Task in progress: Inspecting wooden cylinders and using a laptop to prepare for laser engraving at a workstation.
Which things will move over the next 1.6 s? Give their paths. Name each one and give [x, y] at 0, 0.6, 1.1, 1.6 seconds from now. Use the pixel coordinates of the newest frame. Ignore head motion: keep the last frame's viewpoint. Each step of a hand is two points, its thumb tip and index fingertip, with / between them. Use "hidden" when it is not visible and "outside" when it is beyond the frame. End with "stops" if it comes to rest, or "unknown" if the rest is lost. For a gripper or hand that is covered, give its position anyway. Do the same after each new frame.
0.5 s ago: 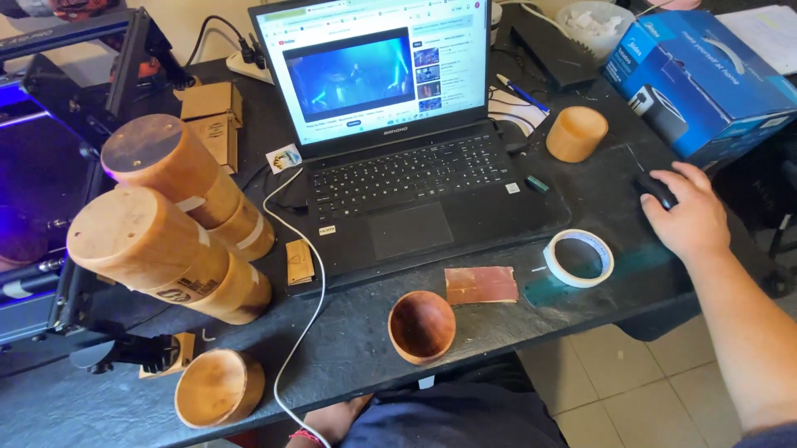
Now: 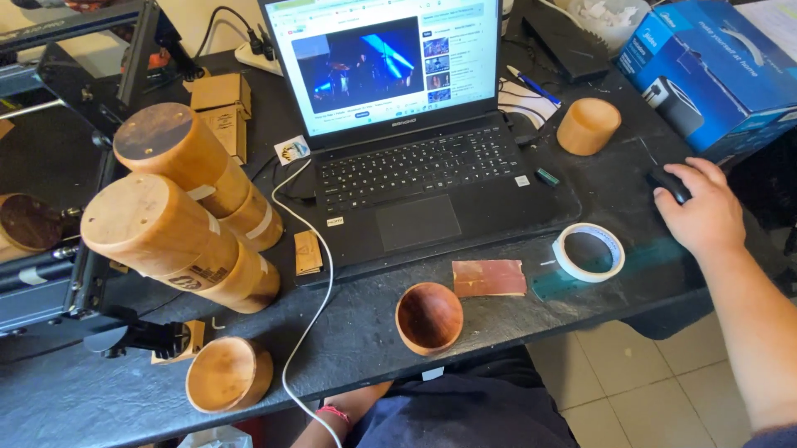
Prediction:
left hand: [393, 382]/[383, 364] [274, 442]/[283, 422] [185, 423]/[168, 401] [255, 410]/[198, 354]

